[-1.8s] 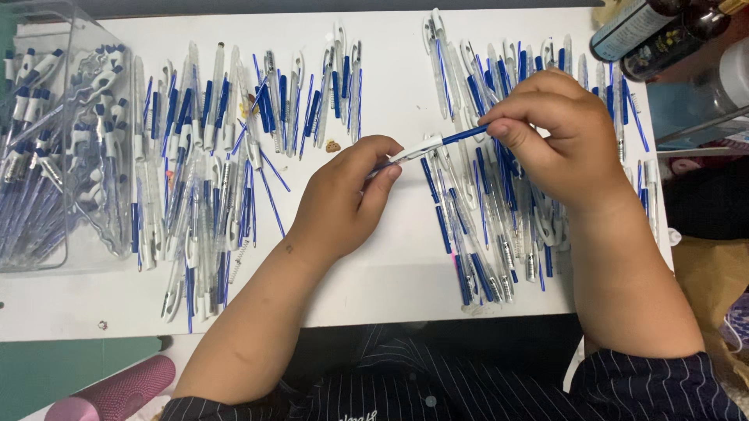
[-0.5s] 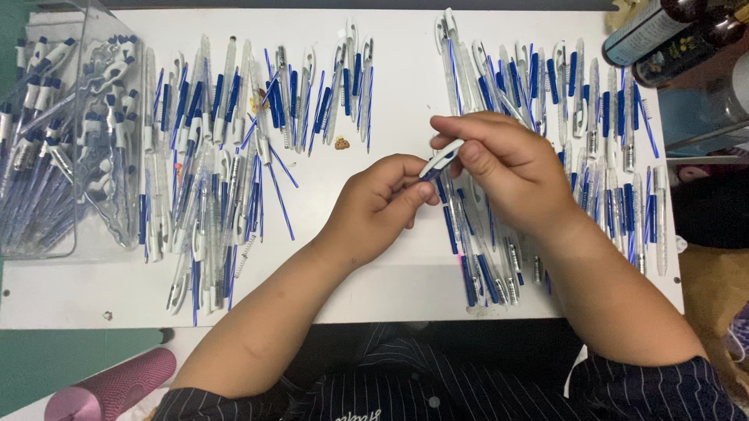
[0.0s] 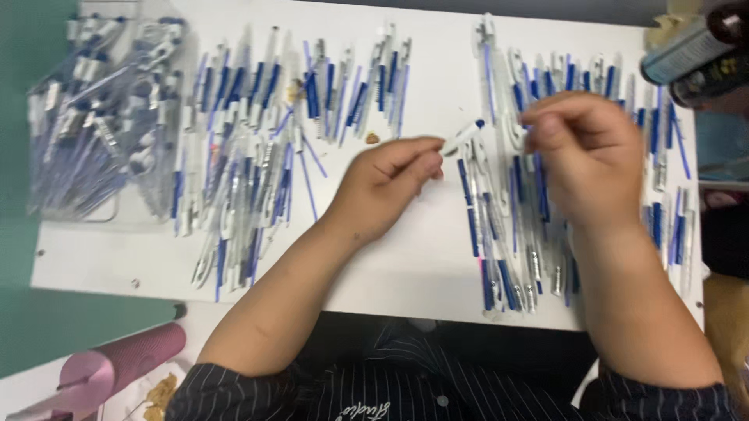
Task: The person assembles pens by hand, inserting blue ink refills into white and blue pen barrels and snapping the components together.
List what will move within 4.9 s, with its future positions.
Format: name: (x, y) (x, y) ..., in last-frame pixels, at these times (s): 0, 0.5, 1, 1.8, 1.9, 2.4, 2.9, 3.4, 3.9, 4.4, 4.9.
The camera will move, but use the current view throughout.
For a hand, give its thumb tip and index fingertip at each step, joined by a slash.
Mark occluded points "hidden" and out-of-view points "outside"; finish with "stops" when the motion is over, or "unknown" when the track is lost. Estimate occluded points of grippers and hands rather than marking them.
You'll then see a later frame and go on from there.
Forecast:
clear pen barrel with white clip: (454, 143) (15, 86) hidden hidden hidden hidden hidden hidden hidden hidden hidden
clear pen barrel with white clip: hidden hidden hidden (416, 123) (427, 130) (447, 147) (460, 171) (462, 170) (459, 165) (458, 164) (454, 159)
thin blue ink refill: hidden hidden hidden hidden hidden hidden hidden hidden hidden (474, 224) (479, 204)
left hand: (434, 161)/(447, 150) (22, 115)/outside (424, 164)/(419, 151) (416, 129)/(432, 140) (420, 134)/(435, 146) (444, 146)/(446, 162) (464, 168)/(466, 174) (458, 169)/(465, 177) (455, 164)/(462, 170) (454, 164)/(456, 170) (452, 161)/(452, 167)
right hand: (538, 115)/(535, 119) (573, 92)/(571, 83) (485, 175)/(490, 166) (481, 170)/(475, 161) (493, 169)/(485, 157) (493, 215)/(487, 196) (503, 169)/(501, 158) (503, 154)/(505, 144) (489, 164)/(487, 145) (471, 186)/(472, 165) (481, 173)/(488, 177)

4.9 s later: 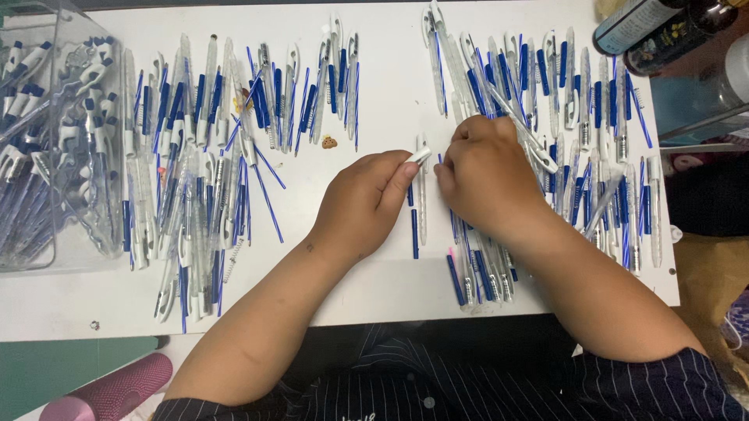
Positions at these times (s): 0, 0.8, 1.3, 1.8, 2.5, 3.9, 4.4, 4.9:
clear pen barrel with white clip: (414, 159) (407, 150) (412, 150) (427, 170) (414, 154) (413, 165) (417, 175) (424, 168)
blue pen plunger: (410, 194) (410, 194) (410, 194) (410, 194) (410, 194) (456, 142) (447, 160) (471, 131)
thin blue ink refill: (448, 201) (451, 189) (487, 123) (500, 109) hidden hidden hidden hidden
left hand: (411, 162)/(415, 166) (401, 154)/(407, 157) (404, 161)/(421, 165) (422, 179)/(430, 190) (405, 160)/(422, 151) (397, 184)/(424, 158) (394, 192)/(431, 168) (403, 192)/(431, 172)
right hand: (447, 169)/(454, 172) (450, 160)/(454, 165) (509, 83)/(511, 91) (547, 76)/(546, 79) (435, 162)/(422, 153) (473, 135)/(465, 130) (458, 154)/(447, 154) (473, 133)/(464, 128)

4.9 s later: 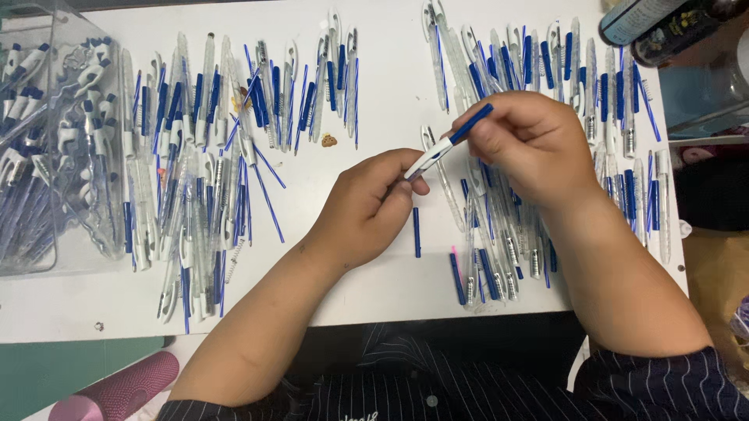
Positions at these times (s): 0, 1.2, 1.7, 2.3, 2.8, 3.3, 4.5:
clear pen barrel with white clip: (424, 163) (427, 171) (330, 98) outside hidden hidden hidden
blue pen plunger: (470, 124) (438, 156) hidden hidden hidden hidden hidden
clear pen barrel with white clip: (445, 180) (445, 180) (445, 180) (445, 180) (445, 180) (432, 153) (408, 146)
left hand: (403, 188)/(431, 167) (417, 189)/(434, 165) (325, 129)/(314, 93) outside (403, 199)/(394, 201) (391, 141)/(388, 142) (409, 161)/(417, 150)
right hand: (474, 127)/(464, 121) (451, 149)/(440, 138) (512, 74)/(499, 60) (480, 101)/(471, 84) (480, 110)/(474, 105) (438, 163)/(442, 159) (517, 252)/(510, 227)

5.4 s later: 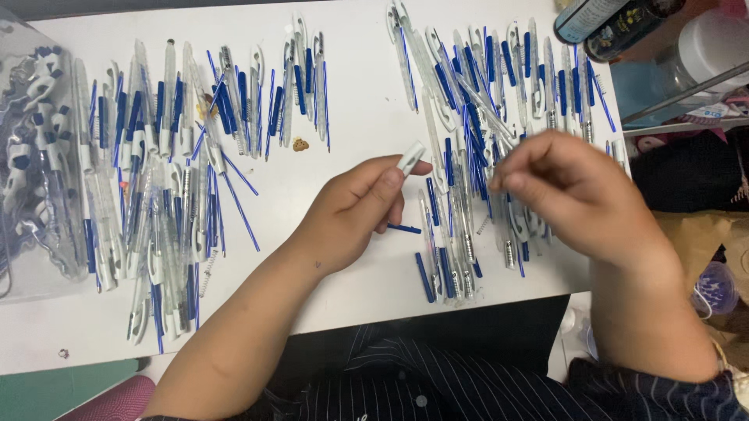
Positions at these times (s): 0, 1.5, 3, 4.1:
clear pen barrel with white clip: (405, 167) (318, 107) (379, 150) (359, 134)
left hand: (395, 174)/(427, 169) (319, 121)/(348, 107) (374, 158)/(401, 146) (353, 146)/(381, 126)
right hand: (510, 185)/(501, 175) (426, 70)/(418, 66) (414, 80)/(406, 50) (390, 218)/(384, 201)

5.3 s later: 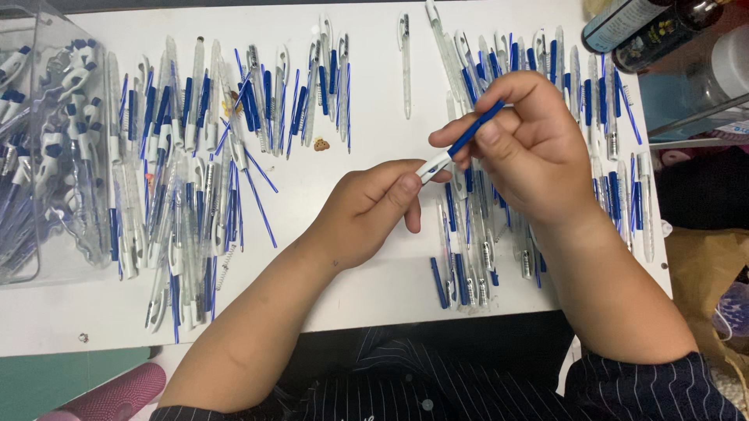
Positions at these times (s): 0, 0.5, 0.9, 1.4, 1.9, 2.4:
clear pen barrel with white clip: (427, 173) (425, 171) (420, 188) (424, 190) (431, 188) (432, 191)
blue pen plunger: (475, 129) (447, 150) (443, 166) (465, 148) stops
left hand: (414, 178)/(445, 172) (410, 188)/(432, 173) (409, 191)/(446, 191) (415, 198)/(460, 174) (422, 202)/(463, 179) (422, 203)/(462, 176)
right hand: (481, 130)/(481, 111) (450, 143)/(431, 143) (449, 154)/(430, 150) (478, 137)/(471, 132) (476, 142)/(474, 144) (480, 136)/(484, 150)

